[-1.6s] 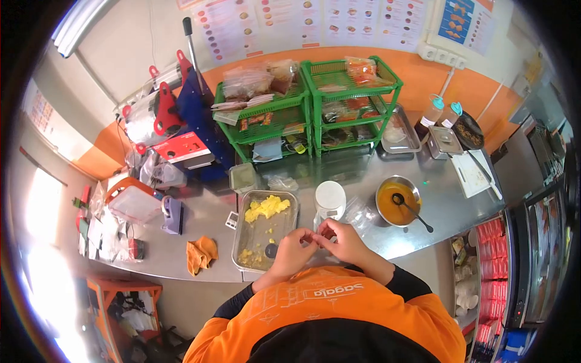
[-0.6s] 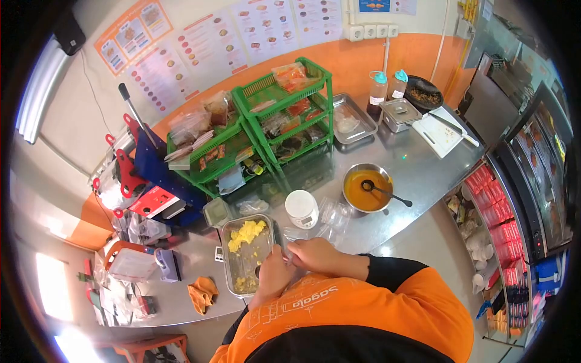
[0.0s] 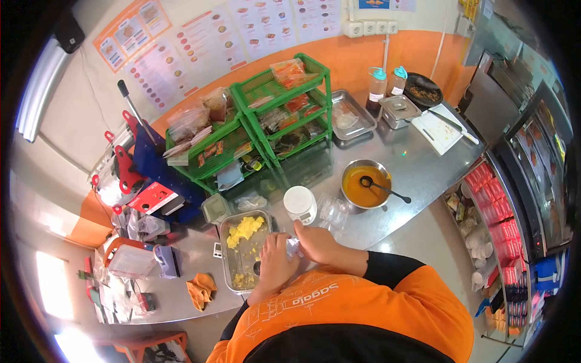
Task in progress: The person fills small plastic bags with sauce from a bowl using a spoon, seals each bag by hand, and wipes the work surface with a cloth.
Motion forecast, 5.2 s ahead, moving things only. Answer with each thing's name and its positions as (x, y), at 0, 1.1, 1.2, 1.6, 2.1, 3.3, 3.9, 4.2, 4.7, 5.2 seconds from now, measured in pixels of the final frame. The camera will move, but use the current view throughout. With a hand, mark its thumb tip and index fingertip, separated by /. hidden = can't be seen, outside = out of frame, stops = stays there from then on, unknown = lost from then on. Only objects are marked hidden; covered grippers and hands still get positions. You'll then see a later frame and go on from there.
black ladle spoon: (384, 189) (384, 189) (384, 189) (384, 186) (381, 188) (407, 173) (403, 158) (401, 149) (402, 140) (402, 140)
small clear plastic bag: (292, 247) (315, 250) (321, 238) (339, 219) (343, 213) (356, 199) (364, 176) (367, 168) (371, 157) (370, 157)
left hand: (295, 255)/(289, 239) (324, 250)/(317, 243) (331, 238)/(324, 234) (348, 214)/(340, 212) (351, 207)/(344, 205) (365, 194)/(358, 193) (373, 174)/(366, 173) (379, 164)/(369, 162) (384, 151)/(372, 148) (382, 155)/(372, 147)
right hand: (300, 245)/(299, 231) (326, 243)/(328, 240) (357, 209)/(361, 202) (397, 190)/(399, 186) (400, 185)/(400, 186) (425, 174)/(426, 175) (424, 161)/(424, 160) (425, 152)/(426, 150) (427, 141)/(427, 136) (430, 140)/(428, 132)

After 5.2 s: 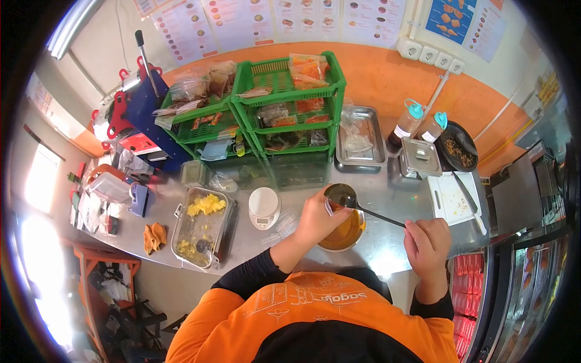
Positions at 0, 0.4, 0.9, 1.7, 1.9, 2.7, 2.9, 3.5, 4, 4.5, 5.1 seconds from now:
black ladle spoon: (372, 213) (373, 215) (382, 207) (339, 231) (339, 231) (339, 231) (339, 231) (339, 231) (339, 231) (339, 231) hidden
small clear plastic bag: (334, 207) (335, 207) (336, 213) (353, 226) (355, 225) (379, 232) (377, 233) (374, 234) (377, 238) (381, 233) (374, 246)
left hand: (349, 211)/(344, 197) (349, 209)/(344, 195) (352, 220)/(347, 214) (344, 221)/(369, 203) (359, 234)/(371, 190) (365, 227)/(361, 226) (371, 232)/(365, 231) unknown
right hand: (409, 230)/(409, 224) (405, 230)/(408, 224) (404, 229)/(406, 226) (352, 239)/(359, 218) (353, 224)/(355, 213) (378, 237)/(379, 232) (375, 239)/(378, 231) (371, 238)/(372, 230) (373, 242)/(375, 236) (383, 237)/(383, 235) (379, 253)/(379, 250)

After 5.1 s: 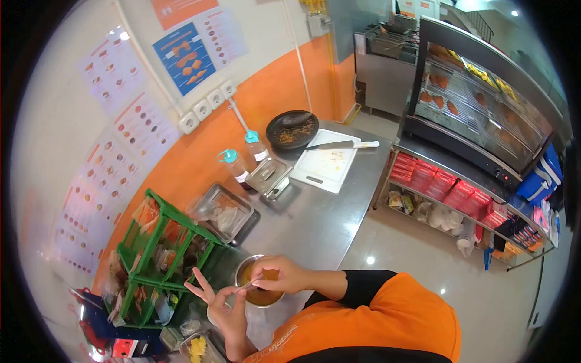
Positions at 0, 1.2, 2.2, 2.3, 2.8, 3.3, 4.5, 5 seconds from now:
small clear plastic bag: (251, 284) (140, 300) hidden hidden hidden hidden hidden hidden
left hand: (249, 292)/(244, 292) outside outside outside outside outside outside unknown
right hand: (257, 285)/(257, 282) (144, 298)/(141, 295) outside outside outside outside outside outside

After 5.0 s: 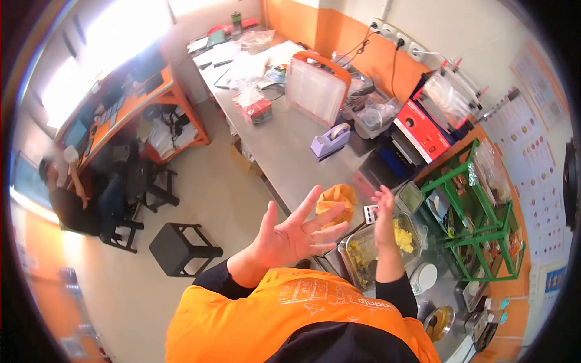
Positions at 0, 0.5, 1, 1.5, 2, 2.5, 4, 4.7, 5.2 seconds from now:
small clear plastic bag: hidden hidden hidden (422, 299) (398, 334) (406, 333) (409, 329) (411, 328) (406, 329)
left hand: (275, 202)/(322, 189) (282, 250)/(280, 241) (296, 298)/(289, 292) (329, 326)/(325, 318) (402, 337)/(397, 332) (408, 333)/(403, 330) (408, 334)/(405, 329) (408, 330)/(406, 325) (406, 331)/(403, 329)
right hand: (384, 199)/(383, 188) (462, 315)/(461, 306) (408, 308)/(415, 304) (417, 309)/(418, 306) (396, 333)/(398, 332) (404, 335)/(404, 333) (404, 332)/(409, 330) (406, 331)/(412, 327) (406, 329)/(405, 330)

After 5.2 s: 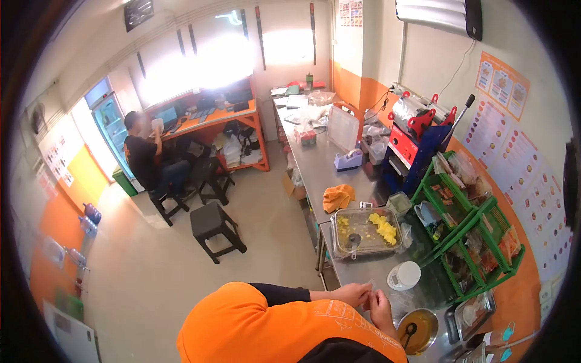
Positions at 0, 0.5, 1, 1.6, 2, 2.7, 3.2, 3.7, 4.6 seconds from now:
black ladle spoon: (407, 341) (407, 341) (407, 341) (407, 341) (407, 341) (408, 344) (413, 346) (417, 349) outside
small clear plastic bag: (370, 294) (368, 293) (369, 297) (373, 296) (369, 295) (384, 307) (386, 309) (393, 310) (412, 315)
left hand: (369, 294)/(367, 293) (361, 295)/(360, 289) (359, 301)/(366, 291) (368, 302)/(374, 289) (367, 300)/(368, 292) (387, 313)/(389, 305) (388, 315)/(390, 308) (395, 317)/(397, 310) (411, 323)/(414, 317)
right hand: (370, 295)/(369, 297) (368, 298)/(371, 301) (364, 303)/(372, 300) (375, 295)/(386, 290) (367, 298)/(369, 294) (404, 359)/(409, 359) (413, 358)/(413, 358) outside outside

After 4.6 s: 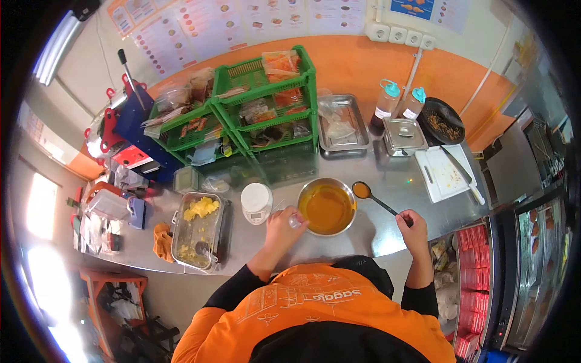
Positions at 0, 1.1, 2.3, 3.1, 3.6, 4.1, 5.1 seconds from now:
black ladle spoon: (381, 203) (356, 204) (368, 189) (320, 237) (320, 237) (320, 237) hidden
small clear plastic bag: (295, 221) (321, 199) (308, 203) (303, 220) (301, 207) (303, 215) (233, 236)
left hand: (305, 223)/(298, 218) (337, 205)/(325, 197) (322, 206)/(317, 201) (303, 219)/(319, 204) (294, 208)/(280, 182) (299, 215)/(284, 194) (221, 235)/(201, 222)
right hand: (398, 217)/(399, 219) (391, 219)/(394, 214) (389, 209)/(391, 207) (315, 234)/(315, 218) (309, 213)/(311, 203) (309, 210)/(309, 207) (242, 230)/(243, 227)

